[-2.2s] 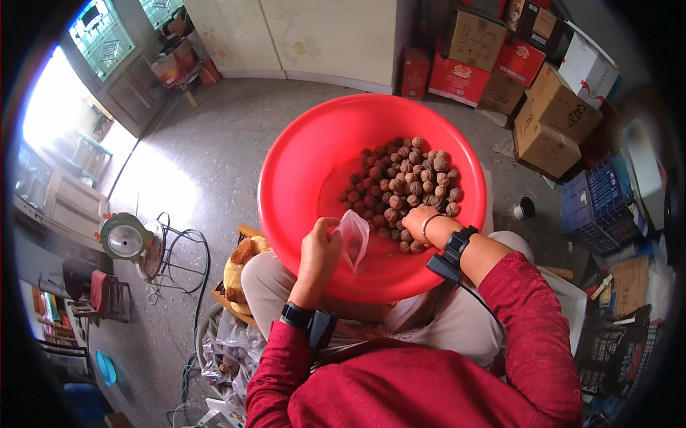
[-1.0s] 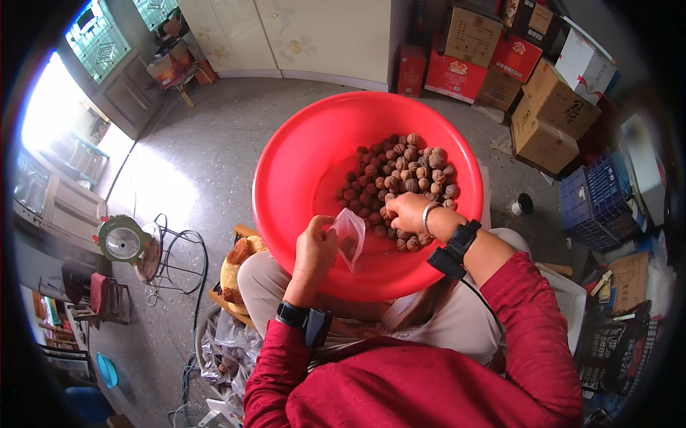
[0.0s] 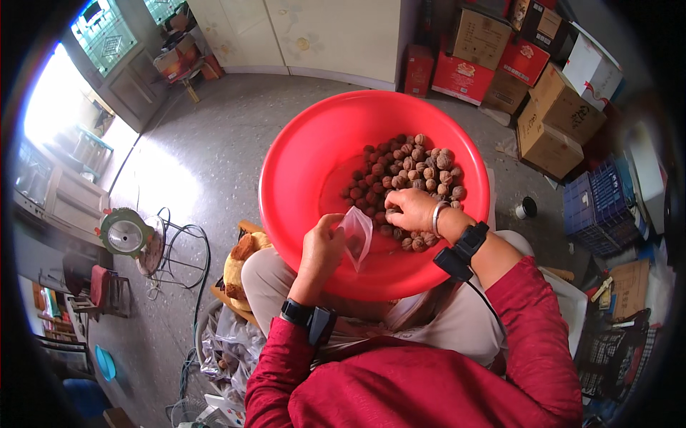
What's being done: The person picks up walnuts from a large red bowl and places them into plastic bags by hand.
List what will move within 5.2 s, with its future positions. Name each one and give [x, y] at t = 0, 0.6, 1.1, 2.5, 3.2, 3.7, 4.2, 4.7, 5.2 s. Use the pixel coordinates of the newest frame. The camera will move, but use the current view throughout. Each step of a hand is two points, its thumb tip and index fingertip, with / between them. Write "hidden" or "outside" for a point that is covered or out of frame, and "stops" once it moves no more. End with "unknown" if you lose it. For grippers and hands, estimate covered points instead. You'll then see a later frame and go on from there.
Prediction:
right hand: [391, 218]/[387, 209] [391, 216]/[391, 207] [421, 247]/[416, 240] [398, 228]/[395, 218] [404, 260]/[394, 252] [404, 264]/[401, 256] [378, 222]/[385, 219] [371, 215]/[383, 223] [374, 220]/[372, 215]

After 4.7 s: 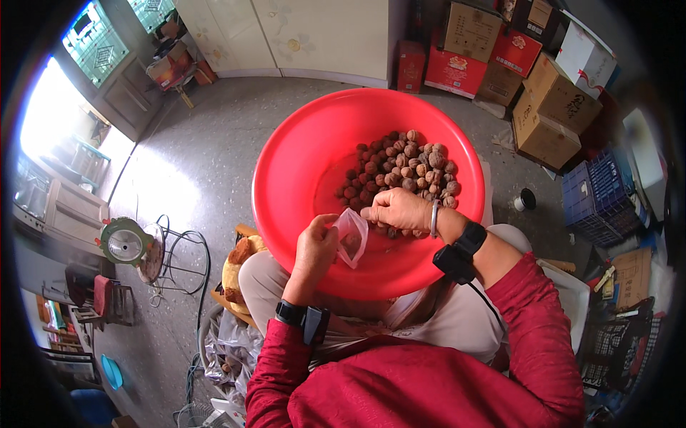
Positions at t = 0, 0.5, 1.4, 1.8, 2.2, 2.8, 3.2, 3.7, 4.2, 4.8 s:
brown walnut: hidden hidden hidden hidden [438, 183] [362, 228] hidden hidden hidden hidden
brown walnut: hidden hidden hidden hidden hidden hidden hidden hidden [423, 222] [398, 222]
right hand: [364, 215]/[376, 222] [367, 220]/[365, 214] [443, 201]/[438, 194] [448, 199]/[443, 192] [446, 204]/[442, 187] [383, 209]/[382, 203] [431, 226]/[427, 215] [431, 226]/[430, 215] [437, 231]/[431, 218] [405, 225]/[406, 213]

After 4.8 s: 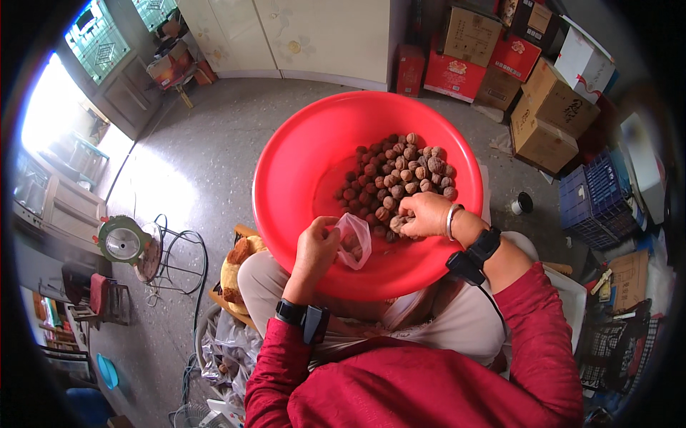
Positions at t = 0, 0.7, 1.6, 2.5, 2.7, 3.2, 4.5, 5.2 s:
brown walnut: [398, 224] [349, 244] hidden hidden hidden hidden hidden hidden
right hand: [404, 226]/[405, 215] [384, 221]/[383, 216] [427, 198]/[422, 193] [427, 228]/[424, 210] [425, 227]/[426, 208] [420, 221]/[420, 209] [409, 233]/[402, 220] [398, 218]/[397, 214]

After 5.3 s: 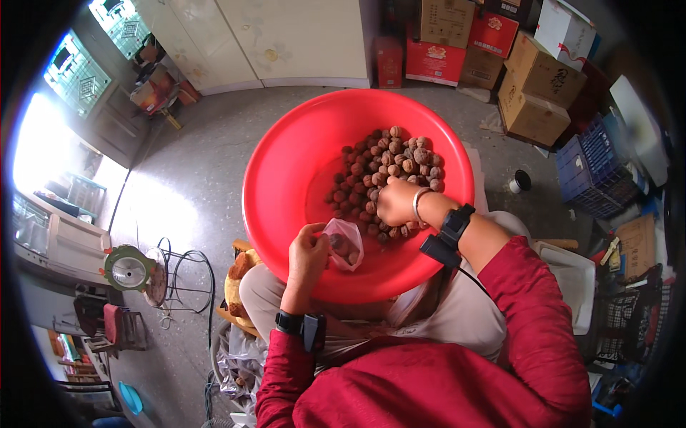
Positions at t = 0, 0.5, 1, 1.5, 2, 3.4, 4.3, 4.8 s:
small translucent plastic bag: [344, 244] [345, 246] [345, 245] [344, 245] [343, 245] [361, 241] [366, 235] [265, 232]
brown walnut: hidden [344, 220] [349, 216] [336, 240] hidden hidden hidden hidden
left hand: [324, 236]/[324, 228] [324, 234]/[324, 226] [324, 235]/[325, 226] [324, 234]/[324, 226] [322, 235]/[322, 220] [345, 241]/[343, 238] [357, 235]/[352, 231] [237, 239]/[237, 245]
right hand: [390, 213]/[388, 209] [354, 230]/[347, 220] [355, 225]/[351, 212] [354, 231]/[350, 221] [364, 264]/[360, 254] [375, 233]/[375, 228] [373, 228]/[375, 224] [371, 198]/[376, 195]

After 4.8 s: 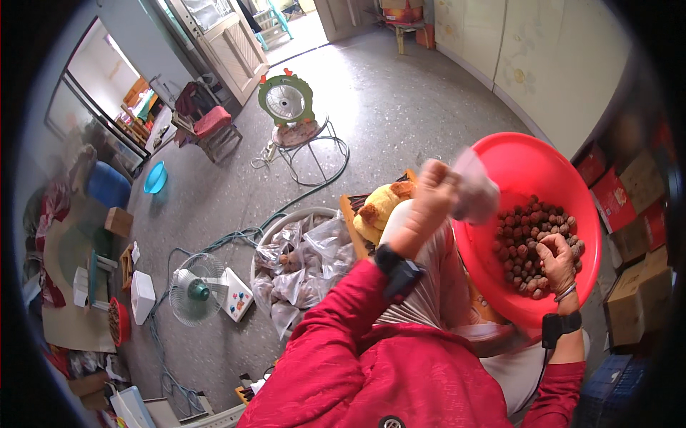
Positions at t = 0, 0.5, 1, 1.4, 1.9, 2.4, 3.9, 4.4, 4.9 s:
small translucent plastic bag: [473, 190] [291, 208] [293, 244] [304, 243] hidden hidden hidden hidden hidden
left hand: [456, 173]/[451, 177] [273, 204]/[272, 203] [297, 243]/[293, 245] [295, 252]/[289, 253] [290, 253]/[281, 251] [359, 183]/[352, 169] [491, 218]/[494, 214] stops
right hand: [539, 244]/[542, 245] [551, 248]/[554, 249] [556, 256]/[558, 259] [554, 256]/[556, 259] [554, 252]/[556, 254] [557, 245]/[558, 246] [525, 425]/outside [524, 425]/outside outside

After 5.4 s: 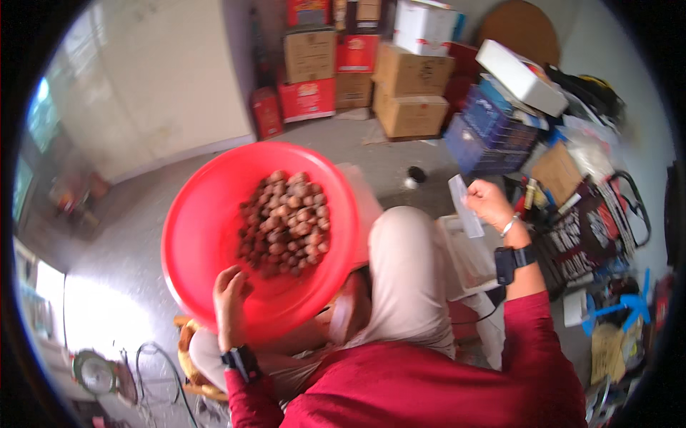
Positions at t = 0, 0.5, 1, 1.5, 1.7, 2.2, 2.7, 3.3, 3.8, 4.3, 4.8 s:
small translucent plastic bag: [466, 207] [269, 230] [256, 269] [250, 275] stops
brown walnut: hidden hidden hidden hidden hidden [299, 245] [263, 246] [263, 249] [245, 265] hidden hidden
left hand: [239, 275]/[239, 268] [259, 274]/[256, 266] [251, 270]/[249, 265] [232, 280]/[230, 267] stops
right hand: [464, 200]/[468, 200] [270, 244]/[271, 237] [253, 259]/[255, 259] [310, 254]/[303, 248] [320, 251]/[314, 253] [320, 253]/[313, 253] [266, 250]/[262, 239] [257, 251]/[260, 249] [244, 259]/[245, 252] [304, 270]/[292, 266] [321, 283]/[310, 284]

